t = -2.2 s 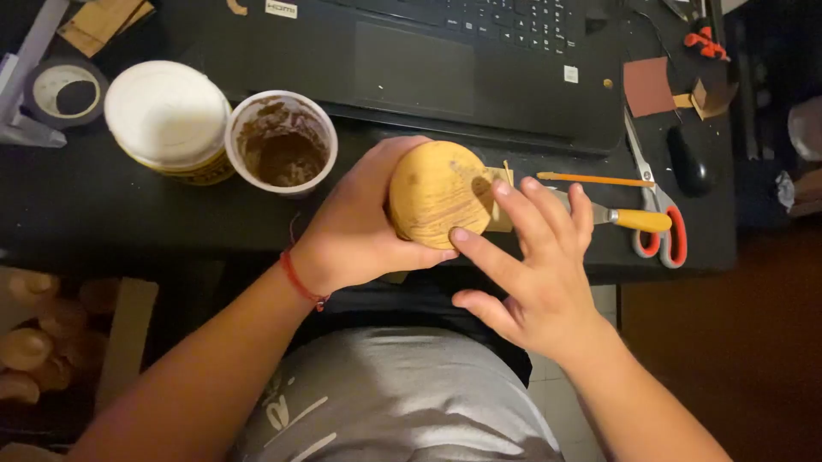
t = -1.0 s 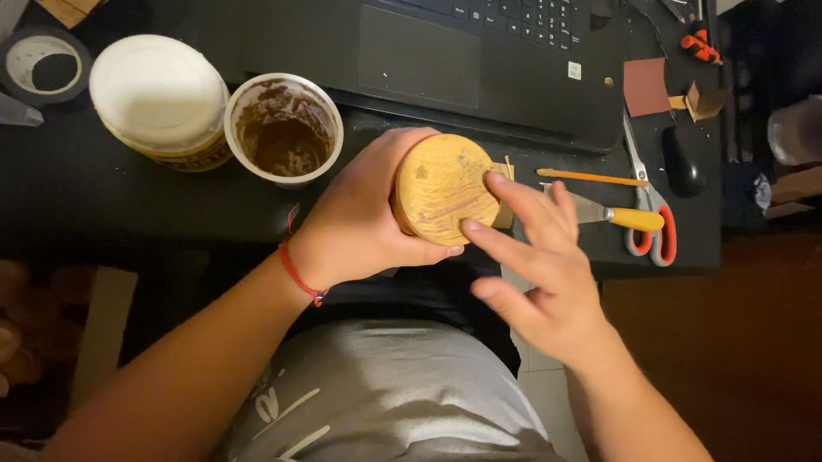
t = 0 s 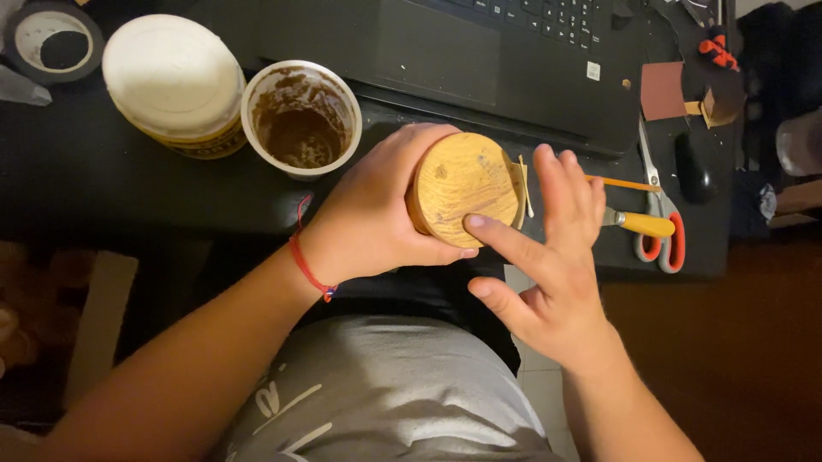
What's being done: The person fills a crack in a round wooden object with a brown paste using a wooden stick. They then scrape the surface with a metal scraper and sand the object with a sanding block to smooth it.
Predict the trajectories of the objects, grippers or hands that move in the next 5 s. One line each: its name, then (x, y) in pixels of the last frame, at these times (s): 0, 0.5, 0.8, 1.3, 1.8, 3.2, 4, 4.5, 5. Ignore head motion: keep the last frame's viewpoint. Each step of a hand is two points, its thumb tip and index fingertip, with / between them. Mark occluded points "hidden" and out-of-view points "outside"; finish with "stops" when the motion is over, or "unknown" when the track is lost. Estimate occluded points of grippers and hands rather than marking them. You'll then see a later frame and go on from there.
right hand: (478, 282)/(470, 222) (480, 291)/(484, 222) (474, 276)/(476, 220) (516, 252)/(483, 236) (514, 244)/(484, 225) (543, 238)/(506, 220) (509, 260)/(472, 232) (490, 265)/(495, 198) (500, 266)/(504, 176)

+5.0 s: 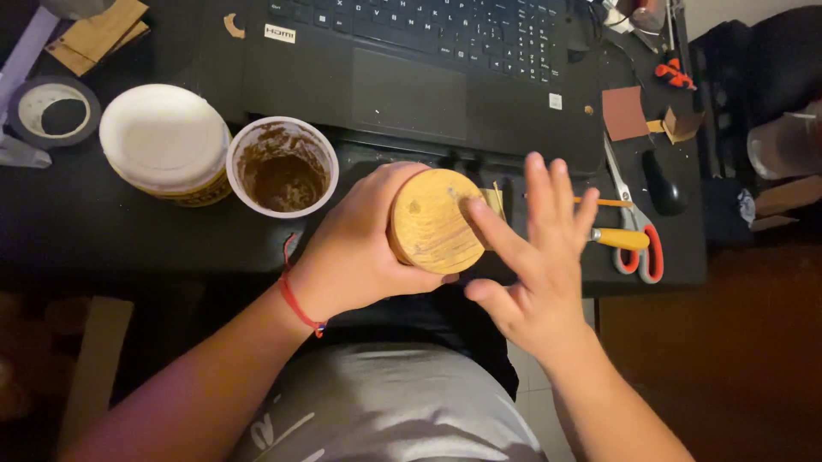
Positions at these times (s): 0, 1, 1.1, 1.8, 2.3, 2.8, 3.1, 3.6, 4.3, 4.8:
right hand: (473, 289)/(472, 204) (484, 264)/(473, 211) (508, 250)/(484, 216) (488, 260)/(470, 204) (482, 253)/(462, 189) (494, 254)/(463, 204) (485, 269)/(445, 210) (510, 255)/(470, 201) (477, 289)/(473, 203) (598, 297)/(519, 264)

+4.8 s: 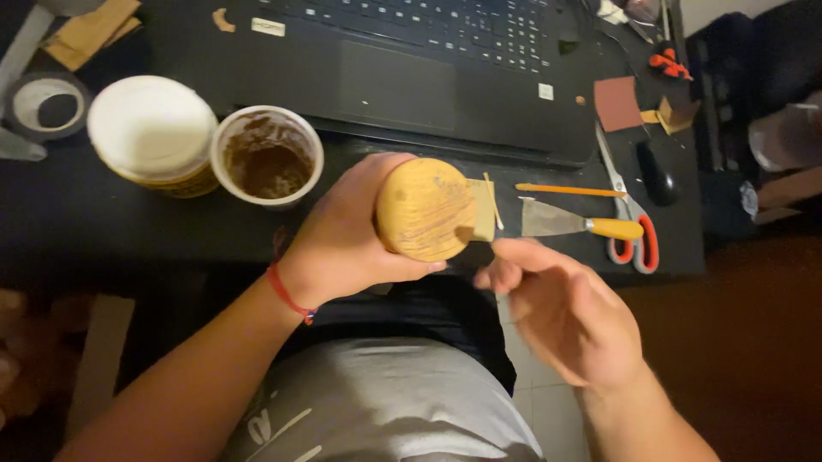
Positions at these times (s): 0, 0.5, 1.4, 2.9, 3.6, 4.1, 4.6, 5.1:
left hand: (441, 266)/(429, 177) (440, 265)/(427, 169) (440, 269)/(422, 167) (444, 271)/(417, 163) (445, 268)/(418, 165) (442, 265)/(420, 167) (446, 276)/(420, 168) (441, 271)/(429, 169)
right hand: (576, 278)/(500, 249) (570, 302)/(551, 300) (539, 262)/(519, 280) (416, 290)/(409, 200) (413, 285)/(401, 201) (408, 273)/(409, 215) (417, 285)/(408, 182) (601, 223)/(603, 197)

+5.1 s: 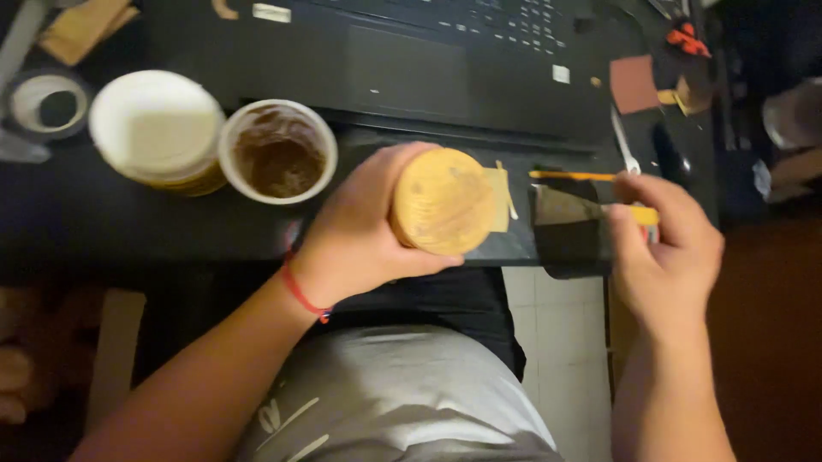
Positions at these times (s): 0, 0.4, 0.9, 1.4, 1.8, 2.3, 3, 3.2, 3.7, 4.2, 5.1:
white plastic cup of brown paste: (277, 153) (277, 153) (277, 153) (277, 153) (339, 232) (372, 309) (385, 351) (382, 357) (386, 369) (364, 302) (382, 313)
thin wooden stick: (506, 190) (510, 181) (560, 189) (486, 268) (454, 334) (413, 364) hidden hidden hidden (455, 336) (496, 317)
left hand: (456, 262)/(442, 157) (458, 256)/(408, 138) (360, 246)/(358, 222) (345, 215)/(238, 117) (338, 218)/(302, 188) (385, 285)/(349, 263) (386, 328)/(348, 300) (387, 332)/(361, 314) (397, 377)/(364, 321) (359, 304)/(314, 268) (377, 312)/(335, 281)
right hand: (620, 209)/(622, 181) (515, 202)/(517, 196) (581, 198)/(577, 194) (547, 247)/(547, 255) (511, 326)/(523, 325) (469, 328)/(464, 338) (437, 377)/(418, 371) (435, 353)/(449, 402) (440, 343)/(437, 365) (509, 313)/(519, 298) (537, 289)/(557, 310)

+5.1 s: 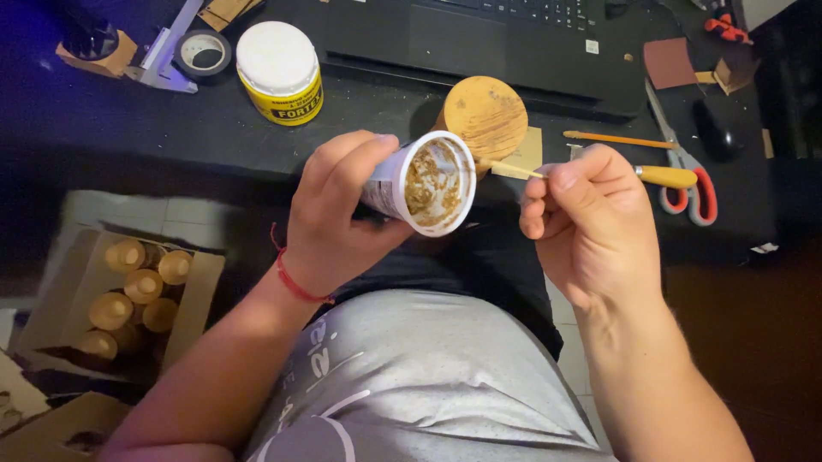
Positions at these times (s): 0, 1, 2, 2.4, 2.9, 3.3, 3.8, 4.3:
white plastic cup of brown paste: (424, 182) (420, 201) (432, 199) (411, 166) (385, 102) (389, 82) (394, 77) (394, 77)
thin wooden stick: (511, 169) hidden hidden (499, 159) (515, 113) (491, 94) (486, 107) (499, 106)
left hand: (420, 199)/(391, 148) (428, 207)/(401, 164) (433, 210)/(408, 164) (400, 189)/(377, 137) (398, 141)/(358, 78) (400, 131)/(365, 53) (387, 142)/(344, 76) (479, 184)/(445, 90)
right hand: (550, 170)/(568, 188) (455, 214)/(431, 206) (478, 214)/(450, 207) (550, 171)/(546, 158) (553, 109)/(551, 112) (526, 76)/(523, 84) (519, 113)/(512, 115) (539, 114)/(519, 98)

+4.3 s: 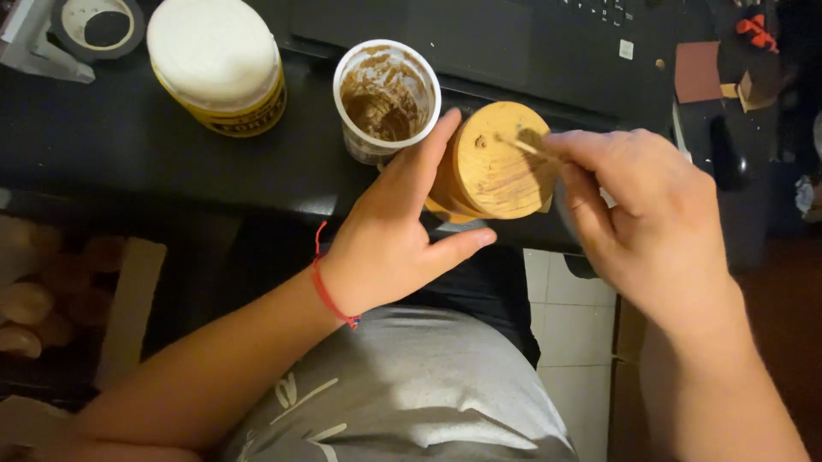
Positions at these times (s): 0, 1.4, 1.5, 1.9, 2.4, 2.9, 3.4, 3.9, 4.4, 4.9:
thin wooden stick: (525, 148) (496, 147) (497, 149) (499, 148) (500, 153) (498, 146) stops
left hand: (488, 239)/(456, 117) (497, 230)/(469, 106) stops
right hand: (576, 167)/(555, 144) (551, 159)/(516, 148) (568, 161)/(517, 150) (561, 154)/(514, 149) (560, 152)/(516, 154) (561, 167)/(519, 153) (549, 139)/(524, 138) (559, 153)/(512, 139) (542, 163)/(519, 151) (558, 163)/(511, 141)

